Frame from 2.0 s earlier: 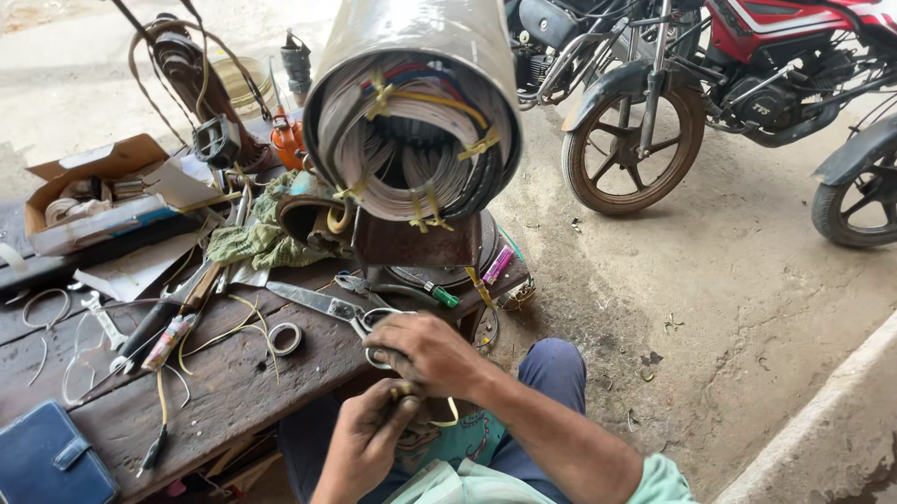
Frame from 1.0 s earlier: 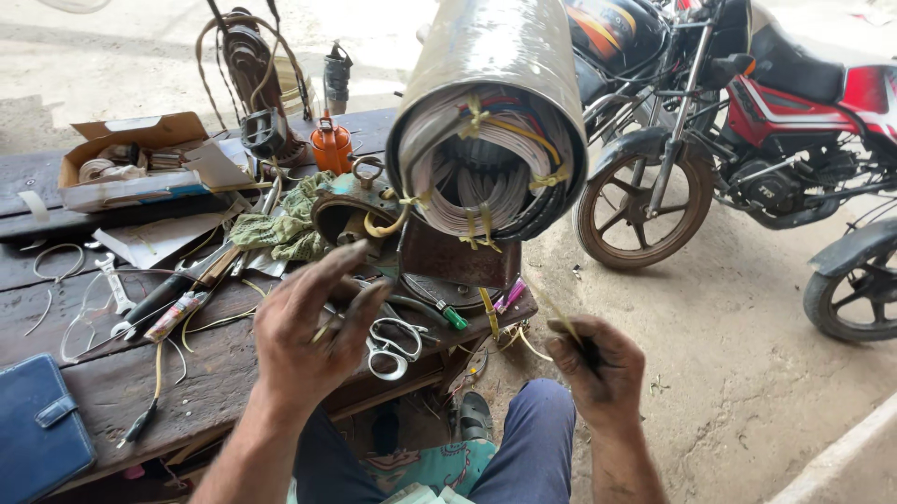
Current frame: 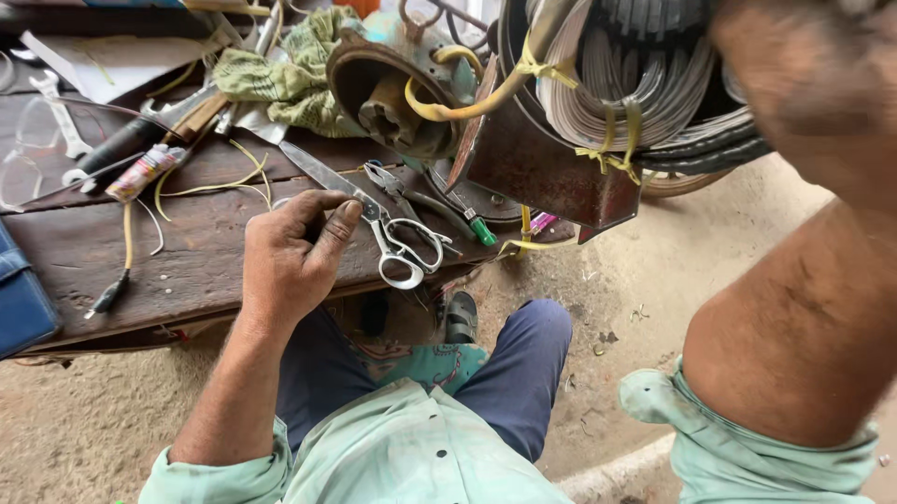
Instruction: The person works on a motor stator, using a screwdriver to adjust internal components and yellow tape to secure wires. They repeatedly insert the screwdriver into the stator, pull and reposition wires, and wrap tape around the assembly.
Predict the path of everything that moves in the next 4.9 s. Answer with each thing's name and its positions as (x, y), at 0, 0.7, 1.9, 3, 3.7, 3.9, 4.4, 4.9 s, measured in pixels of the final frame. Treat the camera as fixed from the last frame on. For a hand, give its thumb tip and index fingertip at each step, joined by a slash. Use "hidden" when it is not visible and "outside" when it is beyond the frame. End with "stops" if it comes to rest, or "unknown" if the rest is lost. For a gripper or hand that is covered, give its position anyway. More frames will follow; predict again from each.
green-handled screwdriver: (469, 216) (469, 216) (472, 205) (781, 414) (823, 231) (799, 211) (778, 247) (775, 263)
yellow binding tape strip: (540, 245) (544, 233) hidden (707, 370) (689, 281) (670, 252) (656, 256) (659, 280)
cylindrical motor stator: (645, 63) (655, 67) (705, 6) stops
left hand: (357, 209)/(352, 203) (389, 222)/(384, 214) (439, 250)/(431, 237) (377, 229)/(365, 209) (379, 237)/(373, 223) (379, 242)/(372, 225) (383, 247)/(375, 230) (393, 258)/(385, 242)
right hand: (699, 65)/outside (737, 53)/(786, 31) (477, 221)/(491, 200) (759, 460)/(807, 402) (848, 270)/outside (828, 255)/outside (773, 272)/outside (757, 296)/(866, 301)

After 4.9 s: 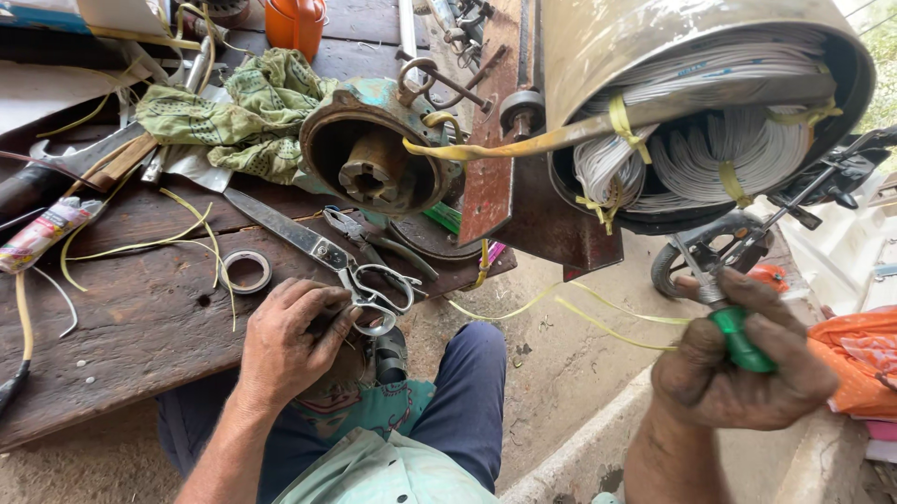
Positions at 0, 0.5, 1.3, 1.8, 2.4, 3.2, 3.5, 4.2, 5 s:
green-handled screwdriver: (719, 305) (673, 304) (674, 300) (681, 293) (679, 294) (656, 295) (653, 307) (659, 315) (638, 318)
yellow binding tape strip: (624, 319) (587, 340) (603, 365) (595, 353) (612, 375) (620, 316) (622, 326) (609, 315) (574, 309)
thin wire lacing loop: hidden hidden hidden hidden hidden hidden hidden (616, 275) (596, 278)
left hand: (354, 312)/(344, 296) (505, 350)/(510, 323) (550, 455)/(525, 330) (568, 329)/(557, 309) (619, 399)/(616, 333) (571, 356)/(611, 328) (569, 359)/(602, 330) (567, 354)/(597, 337) (575, 322)/(586, 303)
right hand: (703, 329)/(769, 326) (652, 324)/(697, 324) (653, 322)/(695, 315) (661, 318)/(704, 308) (665, 315)/(706, 308) (634, 319)/(644, 299) (631, 340)/(631, 294) (629, 334)/(630, 294) (593, 312)/(607, 303)

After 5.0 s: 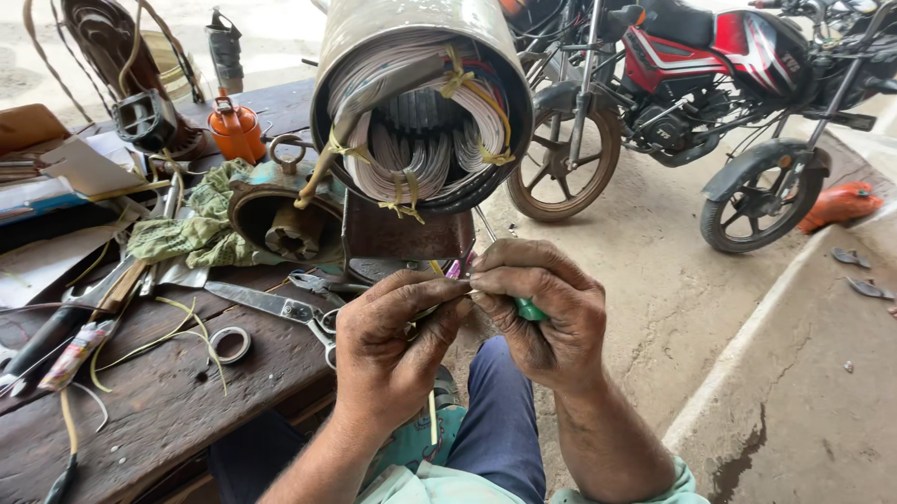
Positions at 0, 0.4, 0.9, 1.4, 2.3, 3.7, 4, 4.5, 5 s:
green-handled screwdriver: (514, 287) (514, 282) (519, 311) (525, 308) (517, 288) (553, 260) (561, 244) (624, 155) (522, 213)
yellow binding tape strip: (455, 297) (464, 294) (449, 309) (459, 301) (266, 114) (257, 147) (285, 146) (309, 153) (340, 135)
thin wire lacing loop: (467, 263) (468, 262) (465, 266) (471, 271) hidden hidden hidden (531, 270) hidden
left hand: (464, 308)/(467, 288) (461, 305)/(458, 284) (461, 314)/(465, 294) (448, 310)/(443, 287) (424, 196)/(410, 193) (430, 194)/(419, 187) (444, 177)/(430, 173) (449, 166)/(438, 165) (428, 183)/(454, 124)
right hand: (472, 294)/(480, 282) (480, 302)/(489, 272) (471, 308)/(476, 295) (476, 299)/(481, 286) (489, 279)/(512, 264) (550, 275)/(551, 244) (546, 245)/(552, 219) (612, 104)/(584, 138) (482, 206)/(498, 201)

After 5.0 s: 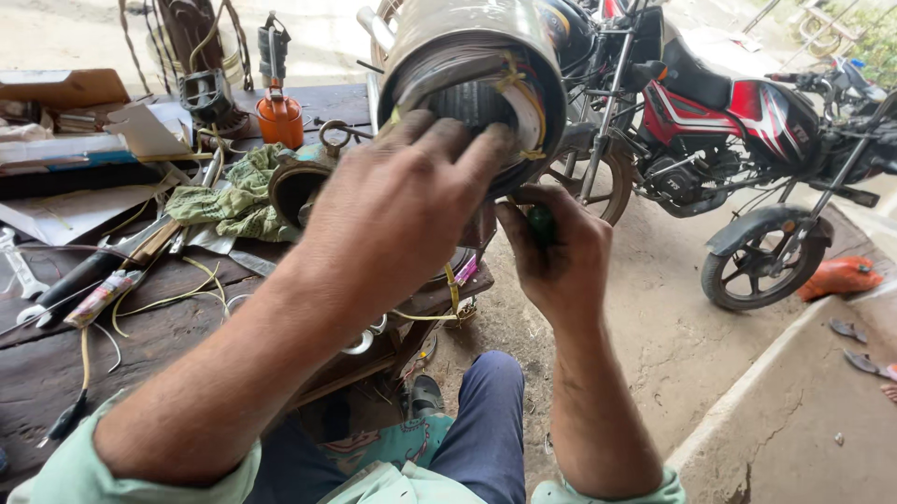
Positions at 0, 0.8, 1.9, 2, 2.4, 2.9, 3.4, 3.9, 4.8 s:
green-handled screwdriver: (540, 220) (605, 284) (588, 275) (574, 284) (562, 292) (619, 351) (610, 250) (554, 236) (559, 247)
yellow binding tape strip: (392, 126) (495, 202) (533, 237) (545, 254) (525, 245) (538, 243) (505, 201) (495, 211) (504, 246)
thin wire lacing loop: hidden hidden hidden hidden hidden (564, 356) (555, 301) hidden hidden
left hand: (465, 176)/(495, 127) (411, 196)/(394, 148) (485, 250)/(502, 209) (497, 255)/(514, 215) (492, 224)/(493, 189) (430, 208)/(440, 182) (509, 362)/(496, 349) (495, 376)/(482, 373) (594, 492)/(555, 465)
right hand: (504, 209)/(519, 206) (577, 272)/(578, 277) (557, 277)/(577, 254) (542, 272)/(561, 256) (529, 270)/(536, 260) (648, 366)/(633, 354) (594, 246)/(586, 231) (529, 222)/(540, 218) (530, 234)/(536, 210)

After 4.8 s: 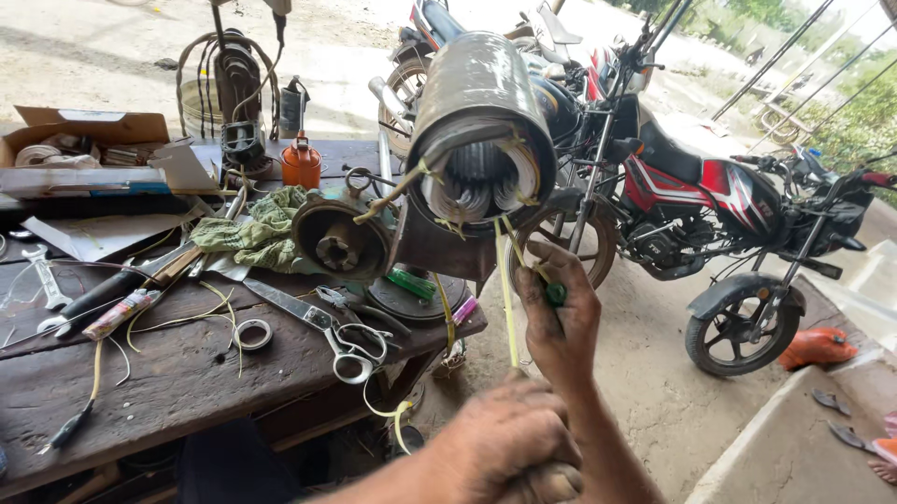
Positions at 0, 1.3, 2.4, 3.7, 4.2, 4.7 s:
green-handled screwdriver: (551, 287) hidden (554, 286) (545, 325) (562, 324) (352, 405)
yellow binding tape strip: (505, 280) (496, 242) (511, 239) (508, 259) (508, 314) (527, 289)
left hand: (583, 488)/(548, 470) (488, 276)/(480, 275) (499, 219)/(494, 240) (486, 252)/(487, 267) (498, 302)/(522, 273) (521, 275)/(519, 264)
right hand: (525, 274)/(531, 255) (531, 251)/(526, 213) (521, 266)/(535, 259) (513, 326)/(505, 298) (524, 326)/(520, 318) outside/(303, 482)

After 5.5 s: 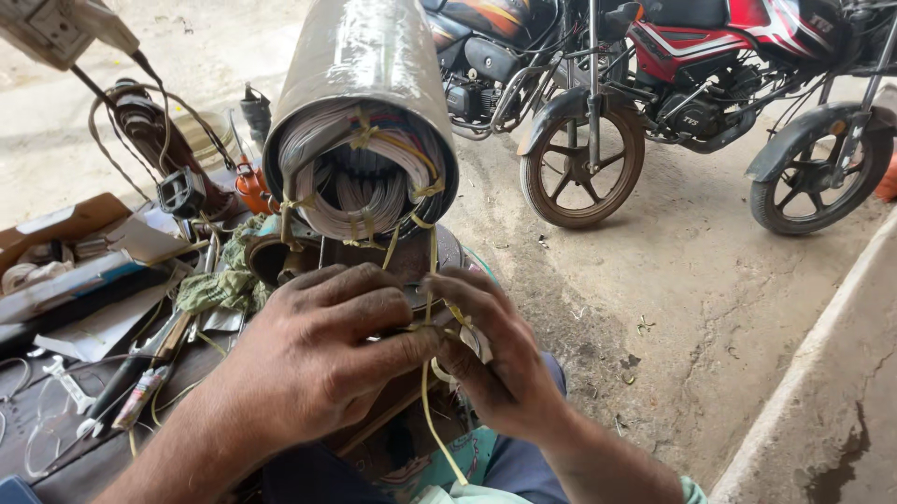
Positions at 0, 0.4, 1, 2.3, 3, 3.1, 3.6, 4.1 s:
yellow binding tape strip: (429, 315) (421, 306) (418, 263) (457, 226) (437, 268) (439, 282) (431, 275) (433, 234)
left hand: (394, 372)/(438, 335) (379, 387)/(394, 354) (378, 257)/(369, 261) (404, 258)/(391, 241) (452, 375)/(451, 360) (441, 389)/(455, 367) (425, 336)/(420, 301) (356, 276)/(355, 264)
right hand: (445, 345)/(442, 295) (430, 338)/(420, 317) (473, 294)/(483, 284) (524, 253)/(525, 263) (456, 382)/(443, 367) (466, 342)/(460, 320) (450, 280)/(448, 277) (531, 203)/(540, 182)

